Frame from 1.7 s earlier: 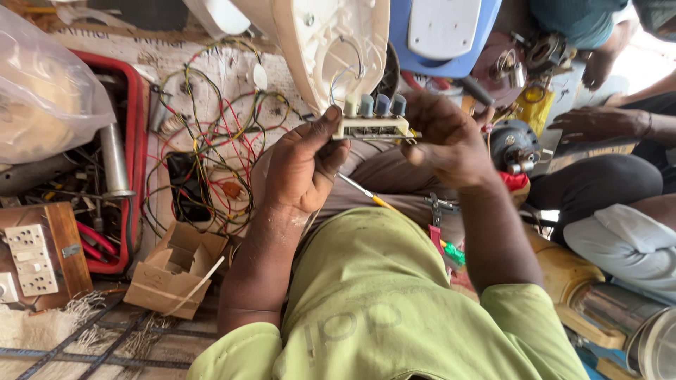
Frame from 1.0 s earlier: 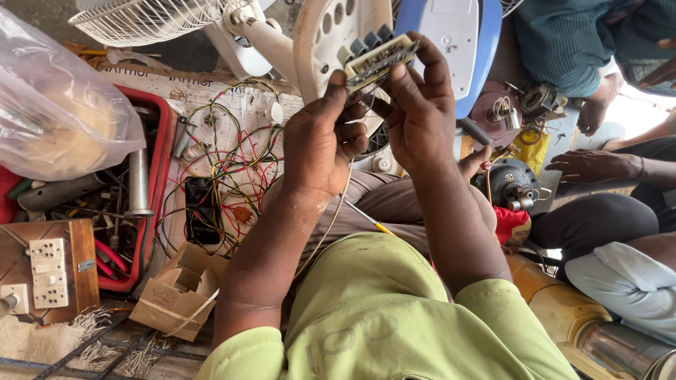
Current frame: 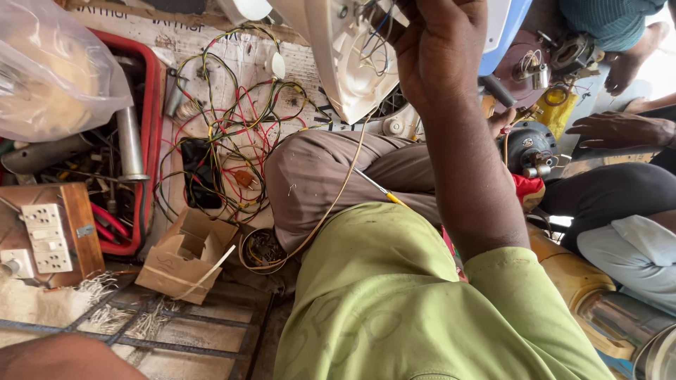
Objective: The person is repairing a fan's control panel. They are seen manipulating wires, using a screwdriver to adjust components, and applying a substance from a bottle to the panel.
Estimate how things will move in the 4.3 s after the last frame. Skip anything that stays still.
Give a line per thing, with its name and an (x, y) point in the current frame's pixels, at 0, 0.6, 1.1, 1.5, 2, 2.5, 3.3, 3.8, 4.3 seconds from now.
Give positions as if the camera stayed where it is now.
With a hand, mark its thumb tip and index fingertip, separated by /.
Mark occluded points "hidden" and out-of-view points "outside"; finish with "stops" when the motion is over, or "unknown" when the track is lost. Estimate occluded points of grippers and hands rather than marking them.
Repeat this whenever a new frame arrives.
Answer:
push-button switch assembly: (378, 6) outside outside outside outside outside outside outside outside
cream fan with open base: (354, 47) (354, 47) (360, 36) (368, 31) (379, 26) (377, 29) (364, 29) (368, 31) (361, 32)
left hand: (138, 258)/(112, 211) (378, 15)/outside outside unknown
right hand: outside outside outside (488, 56)/(485, 59) (439, 124)/(446, 120) (463, 81)/(464, 77) outside outside outside

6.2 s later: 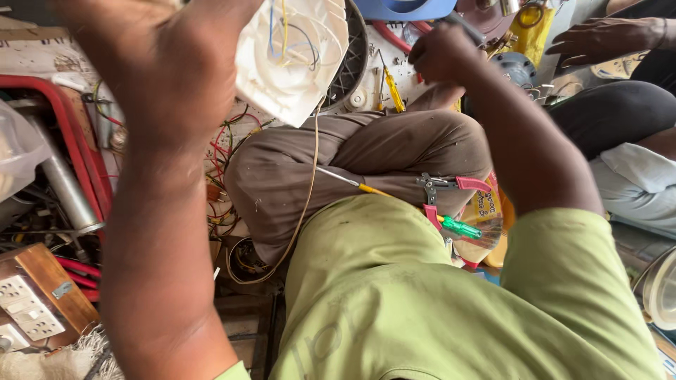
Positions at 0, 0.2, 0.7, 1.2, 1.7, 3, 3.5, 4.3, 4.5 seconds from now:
cream fan with open base: (285, 42) (288, 9) (274, 42) (263, 67) (252, 56) (279, 17) stops
left hand: (228, 12)/(210, 41) (255, 14)/(233, 38) unknown
right hand: (417, 60)/(415, 62) (397, 86)/(400, 83) (413, 53)/(412, 46) (278, 62)/(271, 41) (256, 64)/(246, 47) (272, 47)/(263, 29) (281, 48)/(272, 26) (270, 49)/(263, 31) (268, 45)/(272, 32)

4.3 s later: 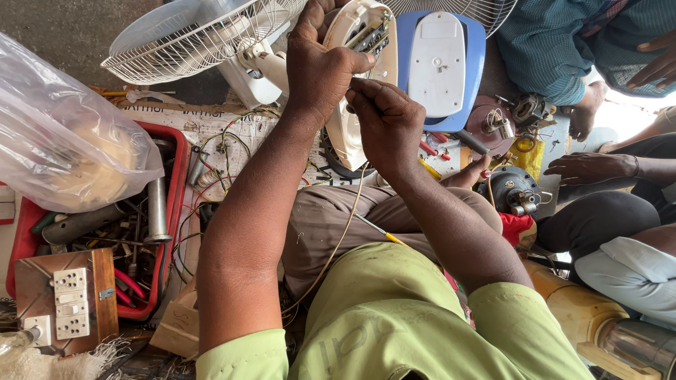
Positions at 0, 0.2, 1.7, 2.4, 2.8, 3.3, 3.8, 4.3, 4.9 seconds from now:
cream fan with open base: (359, 79) (361, 79) hidden (364, 93) stops
small yellow screwdriver: (428, 167) (428, 167) (421, 159) (423, 122) (405, 119) (396, 111) (383, 109) (394, 114) (393, 110)
left hand: (369, 59)/(352, 6) (368, 58)/(354, 7) (355, 50)/(350, 48) (373, 60)/(368, 46) (370, 65)/(370, 40) stops
right hand: (352, 94)/(350, 84) (351, 92)/(355, 86) (428, 165)/(433, 159) (436, 133)/(440, 119) (407, 131)/(409, 112) (408, 111)/(406, 119) (389, 109)/(396, 110) (384, 119)/(391, 103) (396, 101)/(399, 108)

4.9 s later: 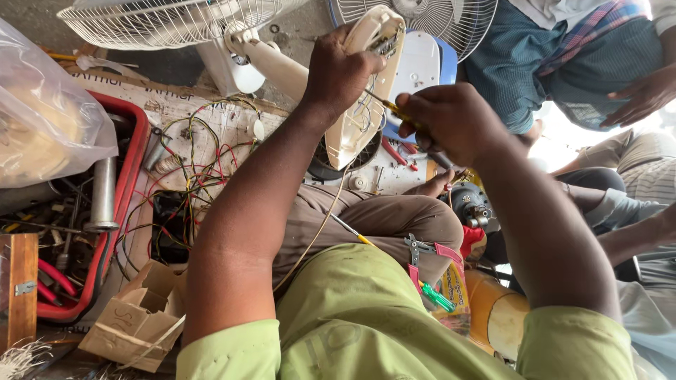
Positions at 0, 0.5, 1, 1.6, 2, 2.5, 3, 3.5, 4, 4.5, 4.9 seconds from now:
cream fan with open base: (364, 93) (366, 91) (366, 92) (368, 95) (369, 92) (366, 93) (367, 96) (367, 95) (365, 95) (370, 96) (378, 90)
small yellow screwdriver: (399, 111) (400, 113) (407, 116) (407, 115) (407, 110) (401, 113) (444, 65) (442, 63) (444, 62) (443, 60) (436, 62)
left hand: (377, 63)/(384, 39) (380, 59)/(384, 32) (381, 60)/(383, 38) (379, 62)/(386, 37) (384, 61)/(386, 35) (378, 63)/(380, 47) (378, 68)/(382, 48) (379, 69)/(383, 46) (379, 67)/(382, 53) (380, 68)/(380, 54) (387, 64)/(389, 44)
right hand: (400, 104)/(401, 111) (404, 97)/(400, 107) (405, 103)/(400, 110) (400, 126)/(403, 103) (401, 115)/(403, 106) (414, 119)/(413, 105) (446, 81)/(453, 64) (443, 79)/(450, 60) (440, 68)/(445, 57) (439, 60)/(441, 66) (445, 58)/(444, 63)

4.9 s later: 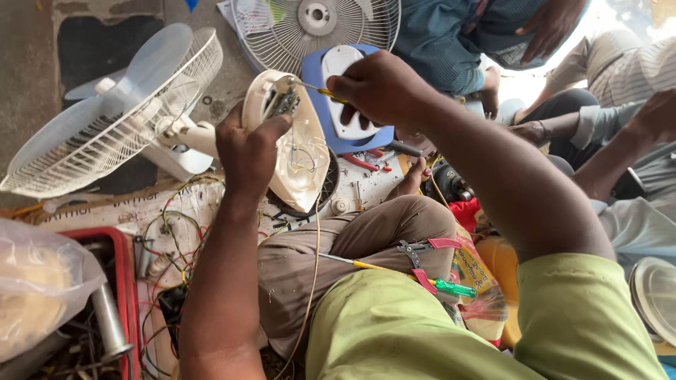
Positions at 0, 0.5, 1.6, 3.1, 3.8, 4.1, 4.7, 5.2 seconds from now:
push-button switch assembly: (283, 104) (281, 106) (274, 101) (271, 124) (274, 118) (275, 120) (275, 116) (279, 117)
cream fan with open base: (289, 139) (284, 145) (278, 136) (276, 152) (280, 146) stops
small yellow screwdriver: (330, 93) (335, 90) (340, 70) (364, 209) (319, 164) (311, 159) stops
left hand: (285, 116)/(281, 96) (279, 121)/(271, 88) (292, 142)/(274, 94) (283, 164)/(252, 120) (282, 148)/(245, 114) (280, 147)/(246, 114) (282, 150)/(246, 111) (280, 152)/(241, 110)
right hand: (335, 88)/(338, 89) (326, 90)/(326, 84) (335, 73)/(339, 67) (365, 215)/(367, 206) (333, 171)/(331, 158) (324, 165)/(321, 153) (318, 154)/(320, 182) (307, 164)/(312, 151)

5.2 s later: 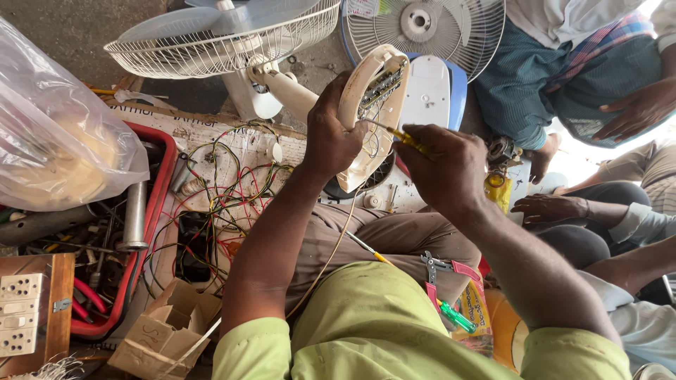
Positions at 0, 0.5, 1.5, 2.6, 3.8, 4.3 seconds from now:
small yellow screwdriver: (404, 137) (392, 136) (429, 88) (441, 139) (394, 144) (433, 162)
left hand: (365, 123)/(352, 70) (361, 118)/(346, 67) (355, 128)/(347, 61) (355, 127)/(346, 79) (371, 126)/(352, 85) (372, 130)/(342, 81)
right hand: (400, 139)/(405, 130) (395, 144)/(400, 142) (433, 100)/(436, 86) (430, 141)/(432, 124) (401, 148)/(403, 154) (442, 169)/(434, 178)

